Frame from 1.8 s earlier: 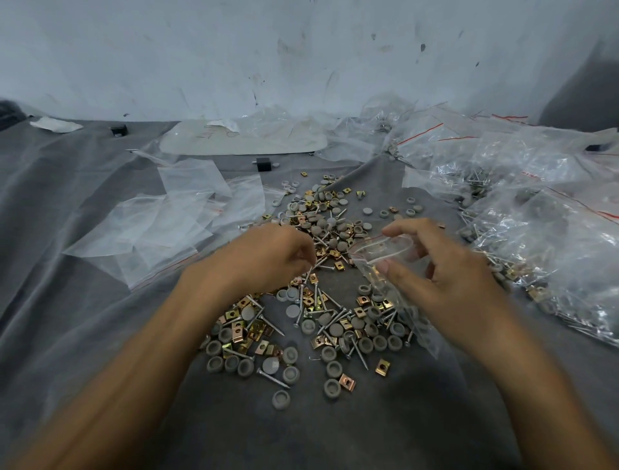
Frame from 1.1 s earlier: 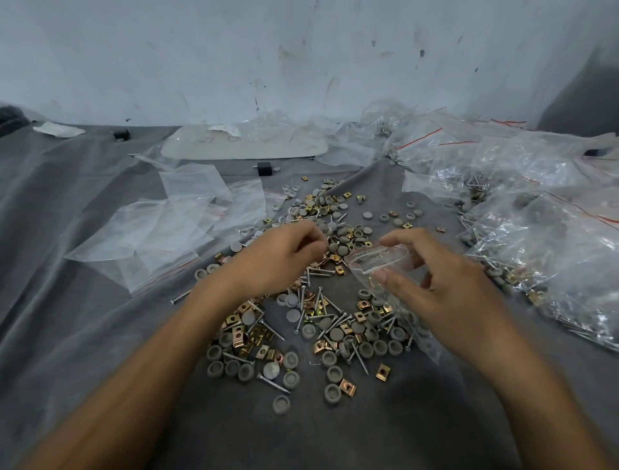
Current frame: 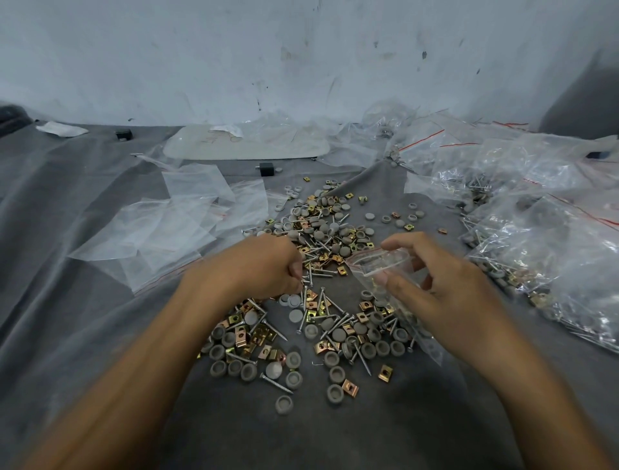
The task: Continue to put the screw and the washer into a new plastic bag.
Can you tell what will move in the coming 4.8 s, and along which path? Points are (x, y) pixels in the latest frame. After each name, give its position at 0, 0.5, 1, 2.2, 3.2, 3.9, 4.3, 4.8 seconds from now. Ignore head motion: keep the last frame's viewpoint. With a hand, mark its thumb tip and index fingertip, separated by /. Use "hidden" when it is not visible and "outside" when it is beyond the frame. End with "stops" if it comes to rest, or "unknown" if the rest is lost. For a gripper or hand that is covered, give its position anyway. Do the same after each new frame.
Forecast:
clear zip bag with screws and washers: (397, 296) (396, 296) (396, 297) (405, 290) (398, 295) (426, 261) (447, 251) (455, 264)
left hand: (301, 282)/(300, 281) (312, 250)/(302, 259) (366, 249)/(357, 255) (345, 262)/(345, 261) (365, 245)/(369, 235) (340, 218)/(348, 212) (331, 226)/(340, 224) (323, 267)/(304, 263)
right hand: (380, 278)/(380, 251) (382, 278)/(380, 253) (381, 280)/(380, 253) (399, 265)/(395, 246) (385, 273)/(384, 249) (447, 229)/(451, 202) (475, 213)/(474, 180) (472, 222)/(474, 193)

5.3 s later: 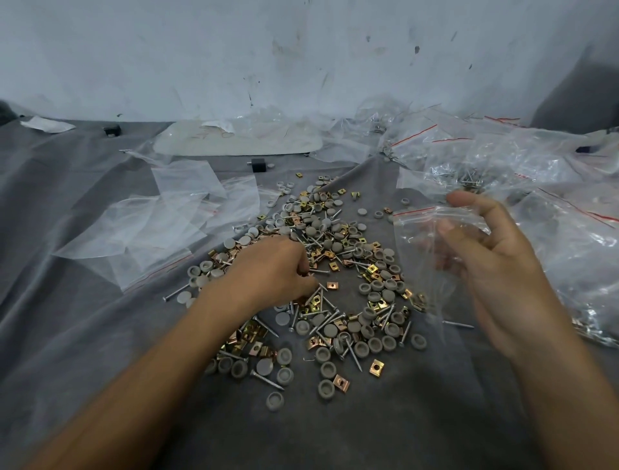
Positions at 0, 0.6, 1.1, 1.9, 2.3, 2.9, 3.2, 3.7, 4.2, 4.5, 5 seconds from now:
clear zip bag with screws and washers: (430, 262) (399, 274) (388, 277) stops
left hand: (317, 277)/(306, 270) (316, 225)/(306, 236) (353, 227)/(346, 228) (307, 258)/(309, 257) (296, 273)/(305, 274) (318, 250)/(316, 249) (326, 214)/(326, 213) (345, 218)/(358, 207) (288, 269)/(301, 266) (291, 274)/(296, 278) (309, 251)/(303, 255)
right hand: (439, 220)/(448, 194) (399, 239)/(408, 207) (380, 253)/(392, 209) (382, 253)/(393, 211) (385, 252)/(394, 210) (389, 256)/(395, 212) (386, 254)/(393, 211) stops

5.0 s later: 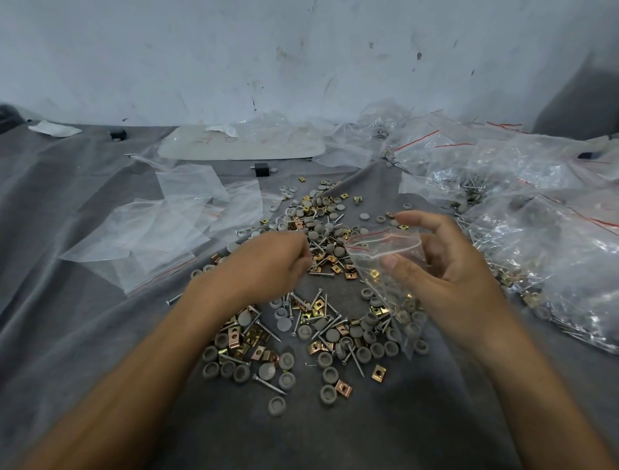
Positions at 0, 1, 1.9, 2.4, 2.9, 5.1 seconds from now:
clear zip bag with screws and washers: (390, 283) (387, 286) (385, 286) (386, 284) (385, 286) (297, 297)
left hand: (312, 255)/(306, 260) (357, 218)/(358, 227) (334, 235)/(331, 239) (328, 268)/(322, 269) (347, 212)/(346, 222) unknown
right hand: (387, 260)/(394, 220) (383, 267)/(388, 223) (384, 263)/(392, 221) (384, 263)/(392, 221) (381, 264)/(390, 222) (242, 335)/(244, 234)

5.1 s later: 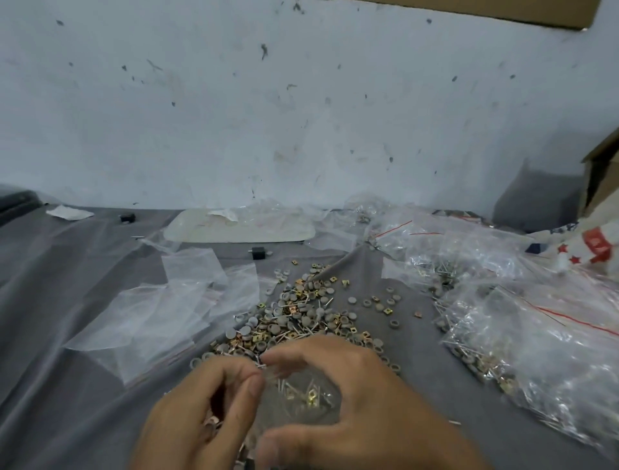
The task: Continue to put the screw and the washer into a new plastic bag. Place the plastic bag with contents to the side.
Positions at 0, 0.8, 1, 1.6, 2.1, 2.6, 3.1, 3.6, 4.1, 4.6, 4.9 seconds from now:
clear zip bag with screws and washers: (298, 402) (254, 402) (257, 402) (249, 383) (249, 385) (265, 411) (261, 422) (272, 390) (307, 367) (606, 379) hidden
right hand: (254, 440)/(256, 344) (258, 360)/(258, 354) (265, 359)/(267, 358) (303, 353)/(297, 347) (304, 355)/(302, 355) (276, 374)/(281, 375) (282, 379)/(284, 379) (308, 353)/(309, 356) (345, 329)/(346, 338) (590, 360)/(593, 350) (491, 460)/(486, 412)

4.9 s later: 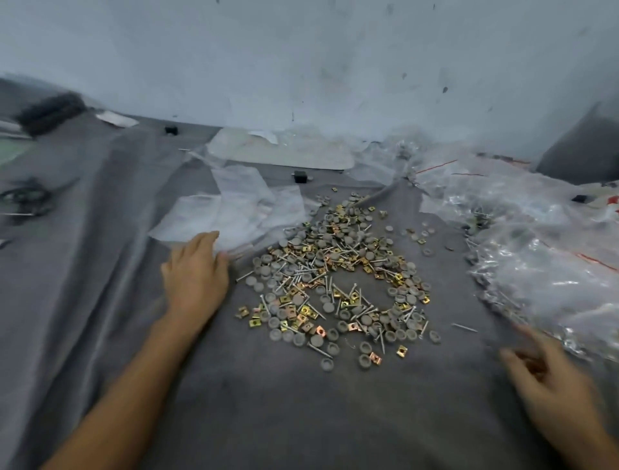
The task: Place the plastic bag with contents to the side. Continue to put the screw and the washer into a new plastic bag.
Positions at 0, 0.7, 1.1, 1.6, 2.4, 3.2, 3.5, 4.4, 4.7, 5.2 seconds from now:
clear zip bag with red seal: (198, 233) (234, 212) (330, 229) (299, 255) (290, 287) (332, 232) (360, 216) (390, 258) (385, 256) (375, 257)
left hand: (218, 255)/(212, 235) (226, 194)/(232, 197) (327, 270)/(317, 270) (314, 295)/(304, 294) (326, 290)/(329, 240) (328, 286)/(336, 311) (373, 306)/(357, 319) (356, 248)/(353, 238) (334, 231)/(334, 232) (340, 249)/(343, 236)
right hand: (498, 357)/(504, 324) (470, 372)/(470, 347) (358, 266)/(377, 185) (307, 263)/(302, 231) (311, 274)/(322, 277) (356, 214)/(355, 208) (386, 196)/(392, 181) (398, 253)/(391, 240) (390, 250)/(381, 237) (382, 253)/(371, 238)

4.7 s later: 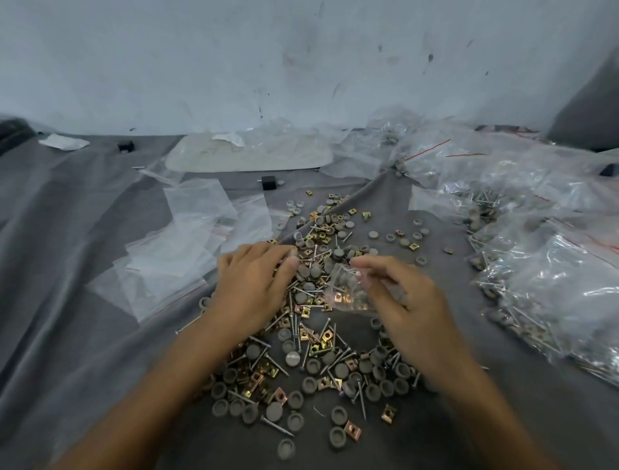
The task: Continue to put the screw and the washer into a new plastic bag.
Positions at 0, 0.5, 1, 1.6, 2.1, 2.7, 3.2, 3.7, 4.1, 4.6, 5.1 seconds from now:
clear zip bag with red seal: (354, 289) (342, 291) (347, 304) (345, 296) stops
left hand: (293, 256)/(298, 253) (302, 279)/(306, 260) (317, 298)/(324, 286) (245, 273)/(242, 259) (254, 266)/(258, 260) (278, 285)/(283, 277) (299, 292)/(294, 281) (291, 273)/(292, 263) (281, 271)/(288, 259) (293, 300)/(289, 295) (284, 299)/(287, 293)
right hand: (364, 277)/(349, 262) (353, 281)/(335, 265) (345, 293)/(329, 279) (357, 285)/(341, 267) (358, 285)/(341, 268) (359, 283)/(343, 269) (357, 285)/(341, 270) (358, 287)/(340, 273) (358, 285)/(342, 271) stops

